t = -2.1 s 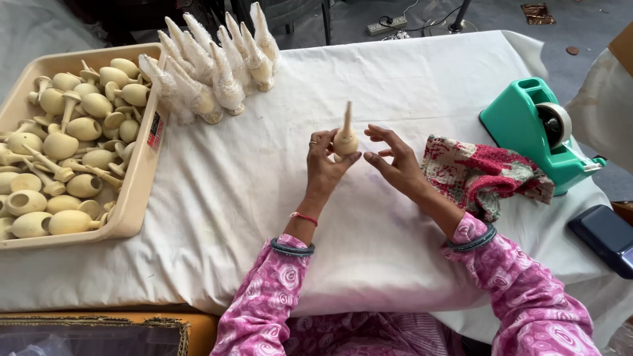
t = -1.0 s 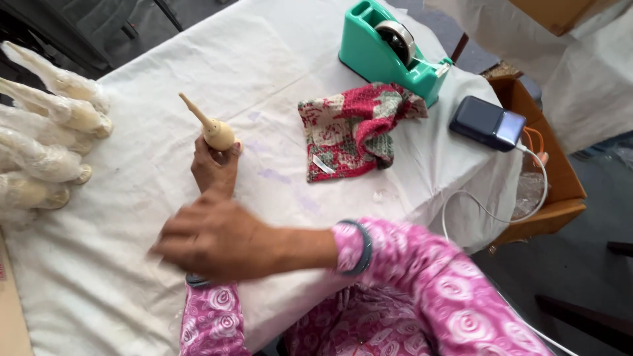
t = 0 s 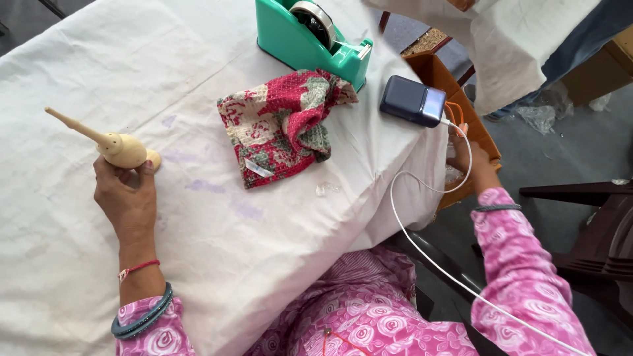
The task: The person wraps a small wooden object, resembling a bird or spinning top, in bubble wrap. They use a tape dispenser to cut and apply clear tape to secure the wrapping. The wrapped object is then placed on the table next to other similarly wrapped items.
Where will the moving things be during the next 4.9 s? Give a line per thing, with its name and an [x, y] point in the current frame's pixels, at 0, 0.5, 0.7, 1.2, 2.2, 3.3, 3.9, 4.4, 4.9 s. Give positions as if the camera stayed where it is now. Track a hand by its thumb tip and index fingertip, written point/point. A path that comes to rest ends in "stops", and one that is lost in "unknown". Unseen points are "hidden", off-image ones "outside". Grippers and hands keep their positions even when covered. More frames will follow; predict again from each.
turned wooden ornament with long spire: [123, 150] [123, 153] [124, 154] [125, 150] [137, 142] [141, 148] stops
clear bubble wrap sheet: hidden hidden hidden [474, 225] [217, 181] [248, 174] [272, 176] [252, 216] [254, 209]
bunch of clear plastic wrap: hidden hidden hidden hidden hidden [351, 224] [371, 164] [306, 104] [361, 302]
left hand: [150, 160]/[117, 148] [142, 152]/[122, 149] [139, 155]/[119, 149] [144, 152]/[122, 144] [150, 143]/[124, 148] [178, 159]/[157, 151] [203, 166]/[188, 161] [207, 173]/[184, 190] [198, 161]/[190, 176]
right hand: [448, 161]/[455, 142] [466, 156]/[467, 140] [455, 158]/[457, 149] [504, 246]/[496, 241] [216, 141]/[209, 138] [342, 206]/[340, 190] [335, 190]/[333, 144] [320, 77]/[327, 87] [376, 265]/[343, 262]

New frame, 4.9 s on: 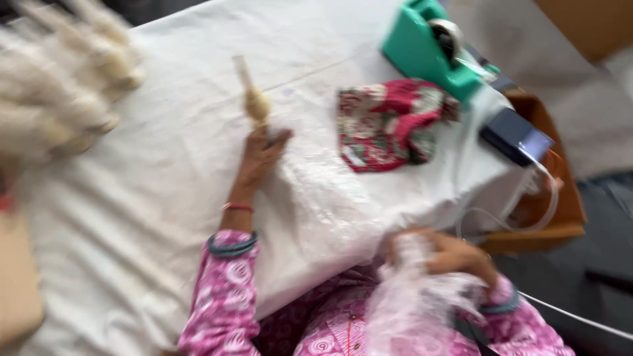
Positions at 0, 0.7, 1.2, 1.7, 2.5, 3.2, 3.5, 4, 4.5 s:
clear bubble wrap sheet: [321, 188] [312, 197] [329, 193] [319, 168] [325, 120] [295, 212] [281, 199] [332, 163] [312, 175]
bunch of clear plastic wrap: [417, 297] [545, 212] [492, 203] [475, 225] hidden hidden hidden hidden hidden
left hand: [288, 131]/[276, 143] [280, 138]/[278, 143] [289, 133]/[277, 145] [285, 120]/[284, 130] [280, 133]/[268, 109] [237, 142]/[224, 131] [221, 143]/[195, 119] [173, 143]/[164, 125] [248, 143]/[215, 118]
right hand: [432, 271]/[395, 260] [561, 186]/[583, 187] [496, 200]/[500, 184] [344, 221]/[347, 191] [335, 71]/[323, 71] [317, 190]/[311, 160] [269, 167]/[251, 139] [312, 86]/[300, 88] [271, 126]/[276, 96]

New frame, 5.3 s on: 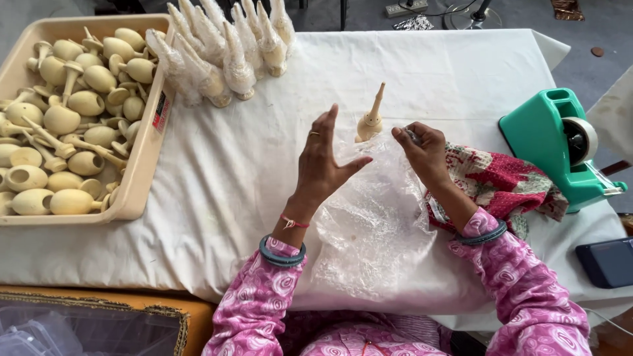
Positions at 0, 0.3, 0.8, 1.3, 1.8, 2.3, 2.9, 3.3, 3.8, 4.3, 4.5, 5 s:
turned wooden ornament with long spire: [370, 126] [370, 126] [370, 126] [370, 126] [374, 123] [429, 99] stops
clear bubble wrap sheet: [374, 218] [366, 209] [356, 203] [384, 246] [371, 203] [350, 209] [349, 206] [366, 186] [355, 182] [352, 167] [345, 167] [343, 164]
left hand: [369, 155]/[336, 111] [322, 129]/[325, 135] [282, 129]/[277, 127] [386, 167]/[369, 132] [331, 137]/[324, 139] [325, 132]/[318, 136] [323, 128]/[316, 134] [313, 139]/[307, 134] [312, 144]/[306, 134] [284, 133]/[273, 129] [285, 140]/[279, 127] [288, 141]/[278, 125]
right hand: [395, 130]/[400, 143] [381, 153]/[387, 130] [402, 135]/[403, 135] [391, 148]/[391, 142] [363, 137]/[370, 115] [411, 106]/[429, 91] [360, 169]/[357, 168] [379, 120]/[382, 106] [337, 235]/[337, 222] [391, 140]/[390, 143] [379, 165]/[382, 144] [358, 155]/[372, 116]

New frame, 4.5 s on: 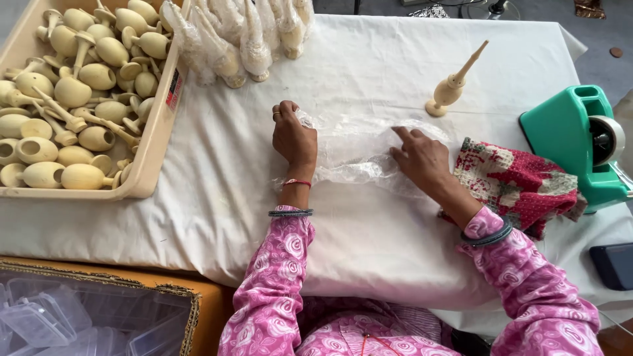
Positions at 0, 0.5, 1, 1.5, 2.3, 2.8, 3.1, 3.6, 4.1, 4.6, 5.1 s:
turned wooden ornament with long spire: [448, 90] [448, 90] [448, 90] [448, 90] [448, 90] [448, 90] [448, 90] [448, 90] [448, 90] [447, 90] [497, 67]
clear bubble wrap sheet: [358, 153] [355, 149] [398, 136] [347, 135] [367, 146] [379, 144] [375, 147] [379, 150] [382, 150] [382, 153] [369, 150]
left hand: [298, 123]/[292, 108] [299, 124]/[290, 107] [408, 162]/[409, 157] [308, 109]/[295, 97] [419, 175]/[434, 166] [390, 177]/[388, 124] [387, 185]/[383, 123] [386, 187]/[383, 125] [387, 188]/[384, 126] [389, 187]/[386, 129] [389, 184]/[379, 137]
right hand: [392, 152]/[396, 131] [373, 142]/[389, 101] [368, 142]/[399, 103] [367, 143]/[391, 101] [377, 142]/[387, 125] [404, 181]/[405, 137] [408, 181]/[399, 153] [414, 176]/[408, 167] [416, 139]/[426, 116] [442, 101]/[475, 74] [499, 58]/[515, 40]

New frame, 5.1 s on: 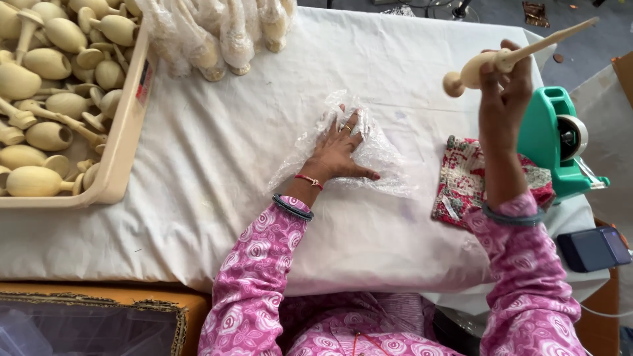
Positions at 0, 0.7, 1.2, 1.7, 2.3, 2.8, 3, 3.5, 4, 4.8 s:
turned wooden ornament with long spire: [485, 69] [408, 117] [423, 106] [431, 135] [398, 125] [372, 150] [360, 154] [354, 157] [358, 161] [359, 158]
clear bubble wrap sheet: [356, 148] [364, 155] [361, 159] [349, 153] [345, 155] [357, 166] [348, 169] [350, 171] [366, 164] [359, 164]
left hand: [377, 182]/[365, 135] [371, 182]/[368, 125] [375, 170]/[356, 135] [391, 165]/[355, 134] [344, 126]/[347, 117] [359, 173]/[351, 127] [356, 129]/[343, 115] [365, 131]/[356, 120] [372, 160]/[359, 148] [365, 141]/[351, 137]
right hand: [488, 60]/[501, 44] [417, 105]/[407, 101] [439, 91]/[428, 85] [449, 133]/[436, 99] [408, 108]/[394, 105] [371, 131]/[366, 127] [365, 138]/[360, 129] [363, 143]/[361, 146] [387, 143]/[385, 121] [418, 176]/[421, 170]

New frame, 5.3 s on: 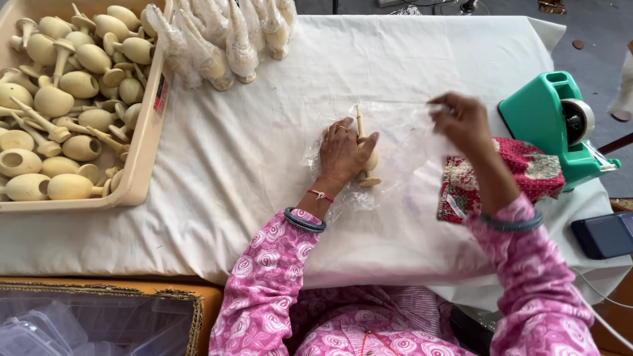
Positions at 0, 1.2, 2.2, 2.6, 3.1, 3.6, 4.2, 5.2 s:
turned wooden ornament with long spire: [367, 155] [374, 141] [392, 136] [391, 146] [394, 153] [400, 157] [402, 137] [399, 119]
clear bubble wrap sheet: [376, 153] [371, 151] [377, 153] [393, 155] [416, 170] [394, 183] [396, 159] [403, 140]
left hand: [372, 138]/[358, 139] [372, 133]/[366, 133] [333, 114]/[330, 115] [327, 117]/[331, 82] [361, 174]/[397, 130] [332, 129]/[337, 96] [415, 187]/[406, 179] [402, 140]/[408, 117]
right hand: [435, 115]/[431, 105] [382, 178]/[401, 121] [425, 125]/[415, 119] [423, 129]/[419, 116] [430, 157]/[423, 110] [433, 133]/[409, 134] [425, 136]/[424, 138] [495, 108]/[498, 91]

